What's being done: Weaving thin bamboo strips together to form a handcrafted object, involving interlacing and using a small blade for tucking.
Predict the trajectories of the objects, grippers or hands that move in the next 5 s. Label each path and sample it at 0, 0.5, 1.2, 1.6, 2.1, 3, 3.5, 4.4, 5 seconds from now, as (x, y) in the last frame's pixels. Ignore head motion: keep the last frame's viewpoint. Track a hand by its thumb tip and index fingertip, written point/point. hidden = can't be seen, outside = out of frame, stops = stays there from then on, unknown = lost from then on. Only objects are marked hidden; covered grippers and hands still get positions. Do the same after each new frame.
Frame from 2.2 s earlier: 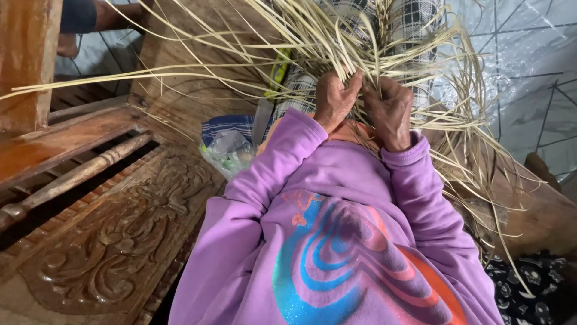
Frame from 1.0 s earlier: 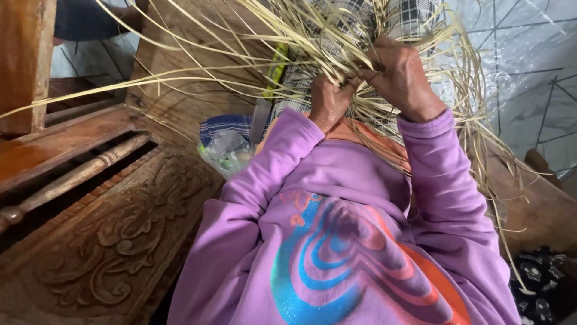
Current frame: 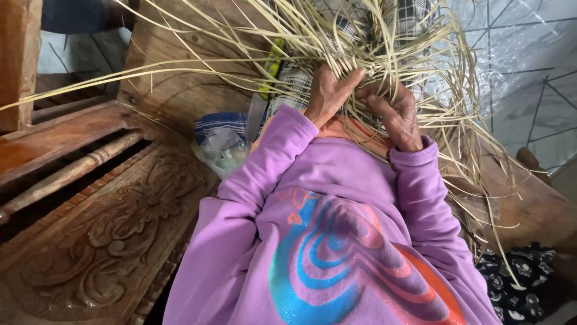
left hand: (352, 76)/(349, 75) (356, 69)/(347, 91) (356, 71)/(353, 84) (359, 76)/(352, 82) (361, 76)/(356, 82) (361, 79)/(339, 95) (360, 79)/(337, 94) (354, 85)/(342, 92) (350, 91)/(342, 92)
right hand: (368, 100)/(362, 95) (398, 76)/(395, 68) (364, 99)/(360, 93) (365, 96)/(368, 90) (368, 102)/(367, 93) (372, 58)/(374, 56) (366, 70)/(366, 68) (375, 123)/(382, 114) (362, 99)/(375, 110)

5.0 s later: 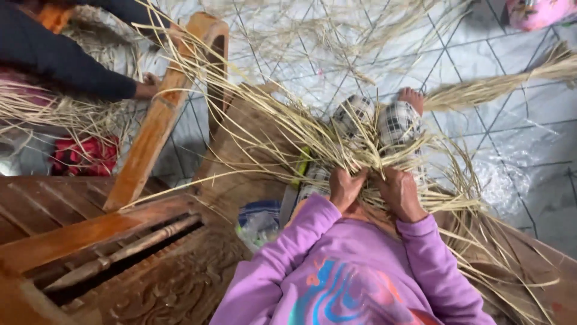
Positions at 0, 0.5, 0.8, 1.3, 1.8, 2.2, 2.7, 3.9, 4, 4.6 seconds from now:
partly woven bamboo strip piece: (368, 167) (359, 164) (354, 164) (354, 163) (354, 165) (352, 166) (353, 165) (356, 162) (361, 161) (369, 159)
left hand: (363, 172)/(358, 173) (371, 178)/(364, 169) (358, 178)/(355, 169) (361, 176)/(356, 169) (356, 174)/(352, 171) (362, 173)/(358, 168) (362, 173)/(358, 169) (357, 172)/(347, 162) (359, 164)/(349, 158) (371, 162)/(361, 169)
right hand: (372, 177)/(386, 186) (364, 168)/(375, 164) (358, 165)/(368, 164) (360, 158)/(366, 161) (356, 165)/(364, 165) (357, 167)/(361, 163) (358, 168)/(361, 162) (364, 180)/(371, 170) (379, 167)/(385, 162) (394, 164)/(400, 158)

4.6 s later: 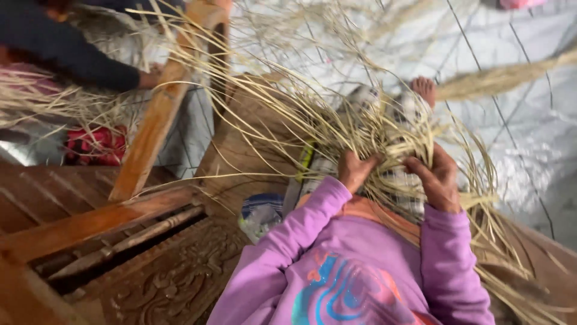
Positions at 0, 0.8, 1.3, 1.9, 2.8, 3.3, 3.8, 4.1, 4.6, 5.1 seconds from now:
partly woven bamboo strip piece: (377, 155) (361, 154) (358, 164) (368, 170) (360, 157) (364, 155) (362, 156) stops
left hand: (379, 159)/(368, 166) (364, 144)/(348, 158) (341, 121)/(350, 134) unknown
right hand: (404, 161)/(410, 155) (345, 199)/(368, 167) (360, 190)/(376, 182) (374, 191)/(378, 181) (411, 199)/(404, 186) outside (361, 184)/(358, 166) (375, 174)/(371, 164) (368, 179)/(368, 180) (360, 184)/(353, 176)

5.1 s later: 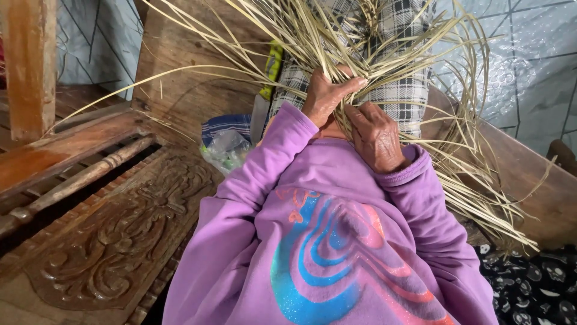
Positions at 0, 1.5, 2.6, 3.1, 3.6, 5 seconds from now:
partly woven bamboo strip piece: (353, 81) (350, 84) (344, 81) (356, 90) (368, 76) (338, 54)
left hand: (366, 82)/(354, 77) (359, 82)/(348, 76) (357, 83)/(349, 65) (361, 95)/(351, 83) (340, 97)/(354, 85) (334, 64)/(324, 49)
right hand: (353, 117)/(344, 106) (353, 116)/(350, 105) (358, 77)/(357, 70) (392, 72)/(398, 65) (310, 109)/(306, 107) (339, 75)/(359, 29)

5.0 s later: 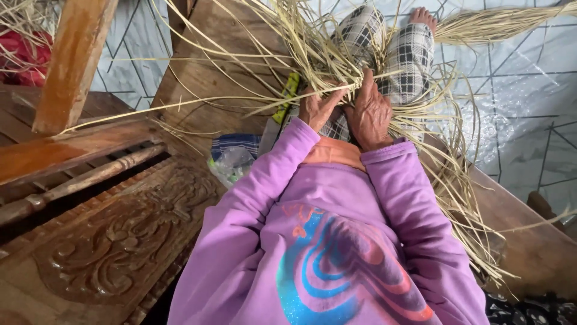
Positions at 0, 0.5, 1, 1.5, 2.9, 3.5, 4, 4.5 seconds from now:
left hand: (343, 93)/(335, 80) (333, 82)/(322, 65) (344, 98)/(338, 93) (344, 92)/(338, 86) (348, 89)/(346, 80) (353, 97)/(354, 100) (340, 99)/(341, 97) (338, 92)/(345, 88)
right hand: (347, 103)/(368, 66) (345, 109)/(371, 76) (341, 112)/(369, 78) (335, 123)/(368, 91) (335, 116)/(350, 82) (337, 113)/(361, 86) stops

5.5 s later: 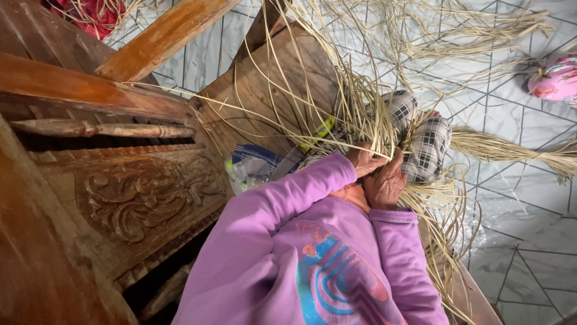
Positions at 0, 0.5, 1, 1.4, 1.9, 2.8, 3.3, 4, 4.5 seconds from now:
partly woven bamboo strip piece: (384, 152) (387, 151) (381, 158) (382, 161) (386, 159) (386, 161) (385, 161) (374, 149) (372, 162)
left hand: (367, 145)/(378, 145) (393, 162)/(387, 160) (383, 137)/(373, 142) (376, 171)/(363, 177) (382, 152)/(369, 150) (377, 158)/(370, 158) (376, 160)/(371, 158) (360, 145)/(356, 145) (360, 156)/(356, 156)
right hand: (370, 162)/(396, 148) (369, 169)/(401, 152) (369, 174)/(407, 151) (378, 172)/(409, 150) (375, 175)/(410, 149) (375, 174)/(413, 149) (375, 173)/(413, 149) (520, 261)/(510, 255) outside/(547, 308)

